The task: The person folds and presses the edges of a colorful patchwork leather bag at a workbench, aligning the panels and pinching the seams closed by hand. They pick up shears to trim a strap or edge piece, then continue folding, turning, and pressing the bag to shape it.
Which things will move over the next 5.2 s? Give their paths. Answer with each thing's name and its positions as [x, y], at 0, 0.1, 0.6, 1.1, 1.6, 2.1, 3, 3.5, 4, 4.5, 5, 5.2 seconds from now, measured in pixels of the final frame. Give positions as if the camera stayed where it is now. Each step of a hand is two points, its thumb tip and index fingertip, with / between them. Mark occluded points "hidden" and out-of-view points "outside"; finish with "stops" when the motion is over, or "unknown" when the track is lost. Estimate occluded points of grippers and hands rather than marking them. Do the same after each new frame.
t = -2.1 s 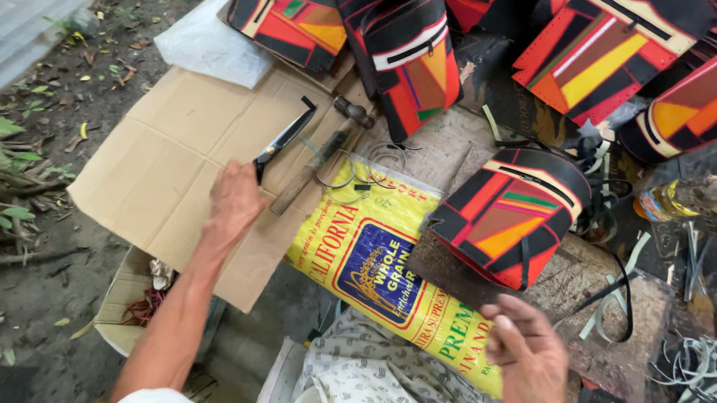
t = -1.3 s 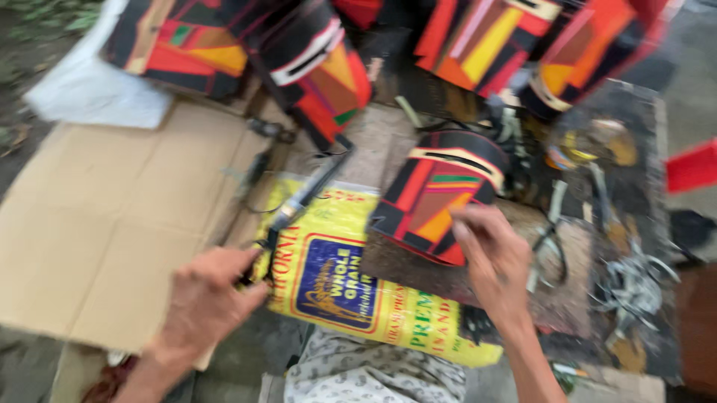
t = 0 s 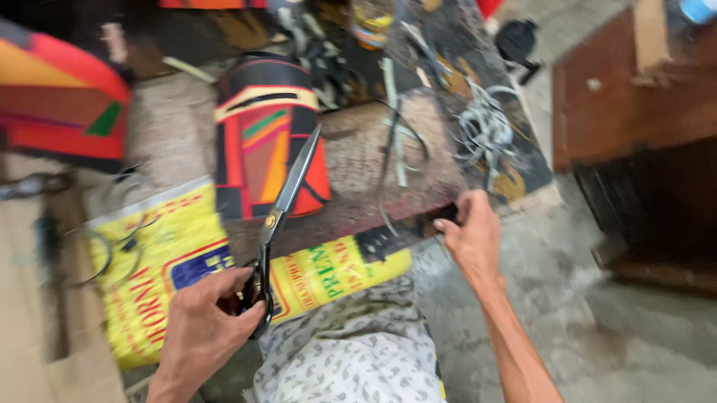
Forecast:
black-handled metal shears: [271, 227] [251, 233] [222, 257] [244, 260] [244, 251] [247, 252] [117, 279] [7, 316] outside stops
red and black patchwork leather bag: [269, 140] [269, 140] [269, 140] [269, 140] [269, 140] [269, 140] [269, 140] [269, 140] [269, 140] [292, 151] [295, 206] [298, 208]
left hand: [266, 303]/[252, 274] [263, 308]/[245, 293] [218, 330]/[196, 282] [234, 327]/[216, 274] [233, 317]/[219, 272] [228, 316]/[223, 293] [137, 341]/[116, 317] [74, 339]/[52, 345] [278, 231]/[279, 195] [266, 153]/[247, 80] [267, 154]/[280, 126] [276, 164]/[284, 128]
right hand: [442, 223]/[461, 214] [442, 223]/[450, 224] [356, 166]/[342, 157] [323, 161]/[313, 151] [304, 163]/[292, 153] [304, 160]/[288, 152] [443, 161]/[434, 133] [470, 188]/[474, 165] [342, 205]/[343, 147] [326, 152]/[308, 59] [315, 164]/[289, 119] [324, 160]/[299, 120]

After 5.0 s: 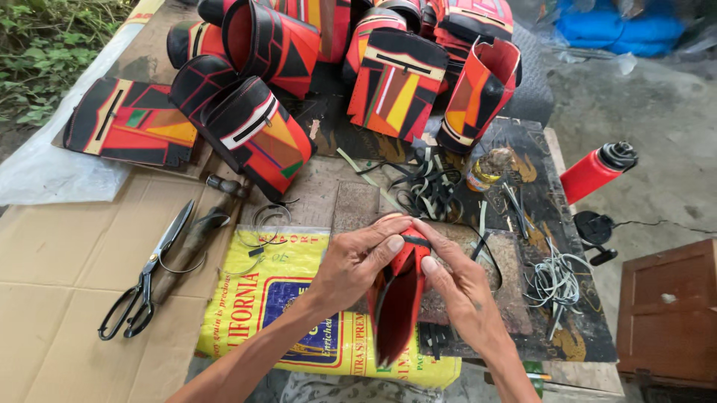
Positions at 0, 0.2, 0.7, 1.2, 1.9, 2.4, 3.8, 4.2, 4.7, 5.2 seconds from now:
red and black patchwork leather bag: [399, 285] [398, 288] [401, 288] [399, 292] [401, 285] [399, 278] [411, 250] [415, 245] [403, 252] [417, 261]
left hand: [398, 241]/[409, 226] [399, 250]/[411, 229] [406, 245]/[413, 219] [409, 242]/[414, 218] [410, 241]/[418, 220] [412, 238]/[422, 216] [411, 254]/[406, 200] [410, 228]/[417, 217] [364, 261]/[354, 244] [399, 262]/[400, 241]
right hand: [427, 261]/[418, 225] [431, 261]/[421, 228] [426, 249]/[416, 222] [425, 245]/[417, 221] [426, 243]/[415, 221] [427, 237]/[415, 210] [439, 217]/[432, 187] [435, 250]/[428, 215] [429, 229]/[422, 219] [418, 246]/[416, 204]

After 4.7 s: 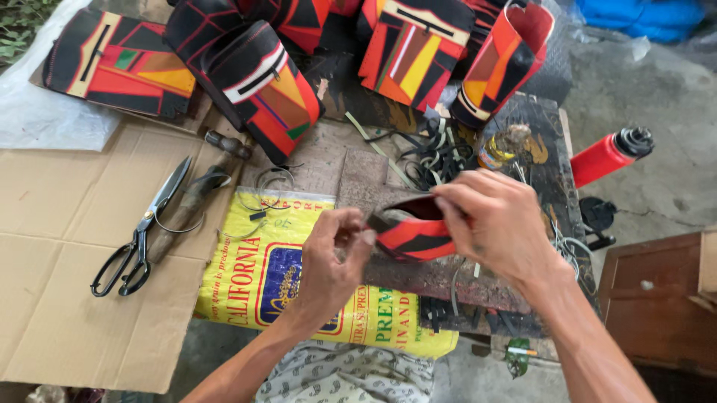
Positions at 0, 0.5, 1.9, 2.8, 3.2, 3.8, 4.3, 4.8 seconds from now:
red and black patchwork leather bag: [414, 229] [427, 239] [406, 278] [394, 289] [389, 296] [384, 317] [385, 326] [376, 335]
left hand: [370, 236]/[361, 217] [408, 239]/[410, 217] [391, 332]/[399, 302] [398, 267]/[401, 255] [389, 278]/[397, 244] [395, 271]/[400, 260] [398, 273]/[393, 267] [391, 275]/[391, 275]
right hand: [444, 207]/[437, 196] [430, 224]/[432, 180] [419, 264]/[453, 207] [423, 253]/[423, 200] [418, 242]/[416, 239] [421, 268]/[414, 268] [414, 272]/[412, 269] [410, 278]/[407, 279]

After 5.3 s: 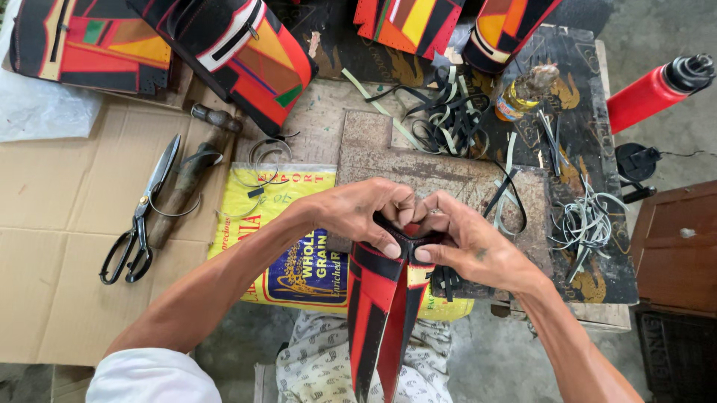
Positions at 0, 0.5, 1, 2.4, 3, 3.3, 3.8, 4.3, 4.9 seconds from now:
red and black patchwork leather bag: [387, 305] [385, 306] [386, 303] [387, 307] [404, 221] [410, 214] [418, 183] [411, 164] [424, 166]
left hand: [393, 257]/[396, 227] [397, 255]/[381, 226] [393, 263]/[377, 233] [391, 263]/[376, 235] [350, 254]/[351, 245] [311, 307]/[329, 275] [379, 239]/[386, 224] [384, 210]/[389, 193] [401, 222]/[404, 208]
right hand: [417, 256]/[415, 225] [413, 258]/[422, 222] [414, 262]/[400, 203] [417, 260]/[404, 192] [429, 163]/[426, 118] [432, 160]/[433, 118] [444, 128]/[434, 80] [446, 118]/[456, 101] [435, 229]/[441, 177]

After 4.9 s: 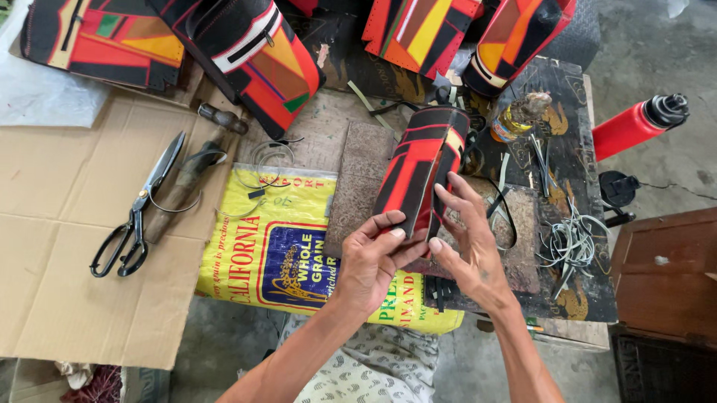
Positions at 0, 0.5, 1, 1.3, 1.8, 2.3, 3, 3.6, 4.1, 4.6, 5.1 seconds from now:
red and black patchwork leather bag: [422, 179] [425, 184] [426, 184] [427, 186] [424, 184] [421, 185] [428, 189] [427, 190] [428, 191] [424, 192] [421, 198]
left hand: [397, 232]/[401, 218] [408, 242]/[412, 227] [411, 243]/[413, 227] [411, 243]/[412, 228] [417, 248]/[416, 221] [406, 249]/[403, 225] [409, 256]/[411, 236] [409, 258]/[411, 238] [409, 258]/[412, 233] [408, 256]/[407, 236] [406, 258]/[404, 228]
right hand: [431, 240]/[438, 190] [430, 252]/[443, 195] [430, 251]/[443, 194] [428, 251]/[444, 195] [426, 244]/[459, 188] [424, 222]/[451, 139] [432, 251]/[464, 151] [424, 253]/[461, 150] [422, 256]/[463, 153] [423, 245]/[457, 156] [425, 237]/[475, 149]

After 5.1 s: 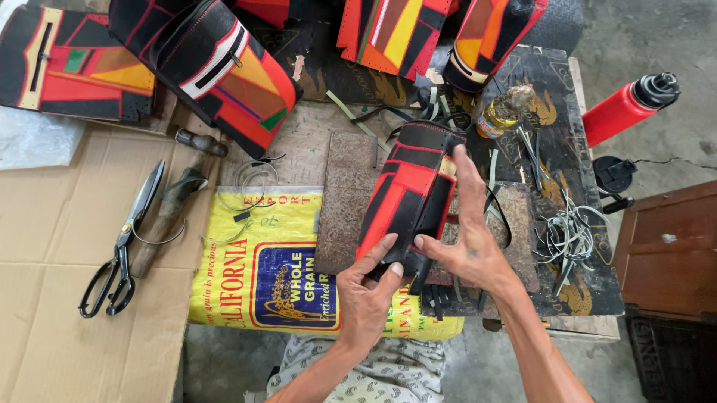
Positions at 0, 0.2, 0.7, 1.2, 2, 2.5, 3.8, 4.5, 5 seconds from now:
red and black patchwork leather bag: [409, 204] [409, 204] [363, 227] [369, 224] [369, 234] [368, 233] [368, 235] [370, 237] [375, 240]
left hand: [399, 266]/[395, 235] [398, 267]/[396, 236] [362, 290]/[353, 260] [356, 247]/[352, 205] [370, 258]/[366, 211] [369, 255]/[365, 211] [370, 240]/[361, 214] [371, 243]/[370, 206] [377, 247]/[385, 211]
right hand: [415, 243]/[457, 150] [412, 246]/[454, 152] [381, 267]/[389, 159] [381, 264]/[391, 163] [384, 267]/[390, 179] [385, 249]/[396, 186] [383, 240]/[398, 187] [394, 204]/[375, 161] [399, 217]/[363, 160]

